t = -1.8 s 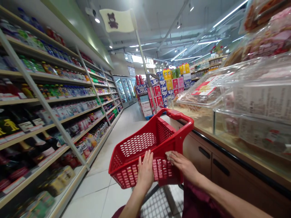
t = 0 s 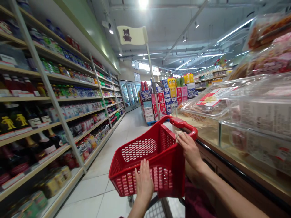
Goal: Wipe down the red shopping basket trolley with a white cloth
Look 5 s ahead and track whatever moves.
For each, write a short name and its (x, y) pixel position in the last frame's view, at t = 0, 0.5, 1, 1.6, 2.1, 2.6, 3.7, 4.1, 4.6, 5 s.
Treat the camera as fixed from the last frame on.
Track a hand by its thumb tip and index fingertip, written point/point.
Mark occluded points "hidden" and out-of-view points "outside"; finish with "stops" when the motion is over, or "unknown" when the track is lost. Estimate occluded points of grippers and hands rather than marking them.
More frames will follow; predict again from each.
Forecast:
white cloth: (178, 137) (167, 143) (151, 156) (157, 148) (149, 161) (142, 166) (120, 175) (125, 174) (139, 169) (147, 166)
left hand: (146, 180)/(147, 162) (143, 180)/(144, 163) (139, 182)/(139, 165) (127, 188)/(128, 169) (149, 164)/(149, 155) (132, 173)/(138, 163) (122, 179)/(127, 168) (121, 180)/(126, 168) (129, 178)/(134, 167) (135, 174)/(140, 163)
right hand: (178, 147)/(171, 142) (171, 151)/(163, 146) (159, 158)/(152, 154) (159, 157)/(150, 153) (157, 165)/(147, 154) (162, 164)/(153, 156) (161, 166)/(152, 160) (160, 166)/(153, 160) (161, 165)/(154, 159) (165, 160)/(160, 153)

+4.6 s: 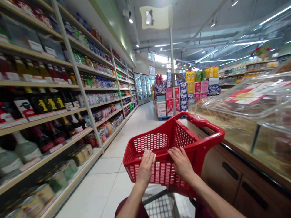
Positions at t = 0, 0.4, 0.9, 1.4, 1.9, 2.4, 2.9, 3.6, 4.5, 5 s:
white cloth: (153, 157) (161, 156) (154, 155) (151, 158) (141, 156) (151, 156) (145, 157) (159, 156) (151, 156) (163, 151)
left hand: (143, 163)/(148, 155) (149, 161)/(154, 153) (151, 159)/(156, 150) (152, 158)/(157, 150) (142, 160)/(145, 152) (143, 162)/(147, 153) (140, 162)/(144, 153) (150, 160)/(155, 152) (146, 161)/(151, 152) (160, 157)/(162, 147)
right hand: (176, 158)/(169, 151) (181, 154)/(175, 146) (185, 152)/(179, 144) (187, 152)/(180, 144) (186, 153)/(180, 145) (187, 154)/(180, 145) (187, 154)/(180, 145) (187, 154)/(179, 145) (187, 155)/(179, 145) (167, 158)/(163, 148)

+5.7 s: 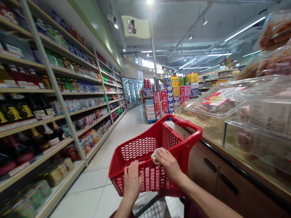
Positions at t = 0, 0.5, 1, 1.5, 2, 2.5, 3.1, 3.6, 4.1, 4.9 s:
white cloth: (156, 156) (157, 155) (157, 156) (161, 151) (160, 149) (167, 144) (182, 140) (157, 156) (162, 154) (148, 161)
left hand: (136, 174)/(138, 161) (141, 170)/(141, 158) (158, 168)/(158, 160) (132, 172)/(132, 162) (131, 175)/(134, 162) (133, 176)/(135, 162) (134, 176)/(135, 162) (135, 179)/(135, 163) stops
right hand: (161, 157)/(157, 156) (168, 156)/(161, 153) (157, 158)/(154, 151) (163, 155)/(156, 154) (170, 153)/(162, 148) (173, 149)/(167, 144) (185, 145)/(178, 138) (170, 154)/(161, 148) (177, 151)/(167, 144) (158, 159)/(151, 154)

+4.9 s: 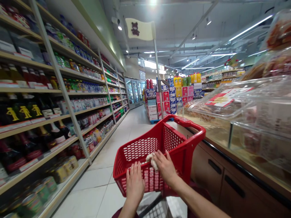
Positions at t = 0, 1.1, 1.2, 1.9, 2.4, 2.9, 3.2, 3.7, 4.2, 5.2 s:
red shopping basket trolley: (152, 156) (140, 152) (138, 153) (140, 153) (147, 147) (153, 146) (155, 146) (157, 144) stops
white cloth: (152, 160) (146, 150) (147, 149) (160, 158) (155, 163) (149, 165) (155, 166) (168, 163) (178, 177) (167, 172)
left hand: (139, 178)/(139, 162) (135, 186)/(135, 168) (140, 185)/(139, 166) (143, 178)/(146, 171) (149, 175)/(153, 167) (142, 172)/(146, 157) (144, 172)/(147, 157) (148, 171)/(151, 159) (150, 175)/(156, 161) (153, 179)/(157, 162)
right hand: (162, 159)/(155, 154) (150, 153)/(145, 149) (150, 153)/(146, 149) (164, 161)/(158, 157) (162, 166)/(155, 160) (157, 168)/(151, 163) (161, 170)/(155, 165) (176, 174)/(170, 169) (188, 178)/(179, 170) (174, 177)/(166, 169)

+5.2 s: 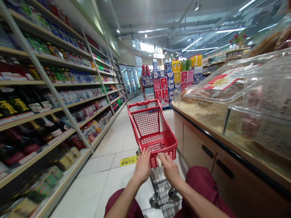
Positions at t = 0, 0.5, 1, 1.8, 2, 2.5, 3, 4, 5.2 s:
white cloth: (160, 159) (153, 161) (144, 165) (160, 147) (167, 162) (163, 154) (153, 156) (150, 151) (153, 145)
left hand: (145, 167)/(150, 151) (153, 166)/(153, 163) (142, 176)/(145, 168) (145, 163)/(148, 149) (144, 164)/(148, 150) (161, 157)/(163, 157) (149, 150)/(149, 149) (143, 142)/(149, 145) (165, 159)/(167, 149)
right hand: (167, 164)/(159, 157) (160, 164)/(152, 154) (146, 168)/(141, 165) (164, 162)/(160, 160) (168, 164)/(163, 165) (167, 150)/(165, 148) (158, 156)/(157, 148) (173, 142)/(172, 142) (160, 140)/(160, 142)

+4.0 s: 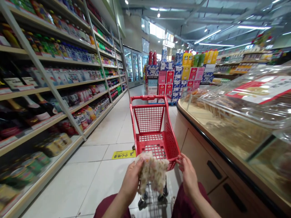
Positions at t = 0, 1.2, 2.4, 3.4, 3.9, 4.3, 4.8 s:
red shopping basket trolley: (153, 132) (153, 132) (153, 133) (154, 132) (152, 137) (149, 132) (146, 134)
white cloth: (152, 172) (155, 158) (186, 148) (170, 154) (170, 156) (181, 138) (176, 148)
left hand: (145, 159)/(151, 160) (169, 181)/(172, 167) (152, 158)/(153, 151) (148, 157)/(150, 154) (145, 156)/(148, 159) unknown
right hand: (180, 158)/(177, 155) (166, 156)/(164, 156) (180, 154)/(180, 146) (174, 158)/(167, 150) (176, 158)/(170, 149) (186, 142)/(178, 136) (182, 157)/(175, 145)

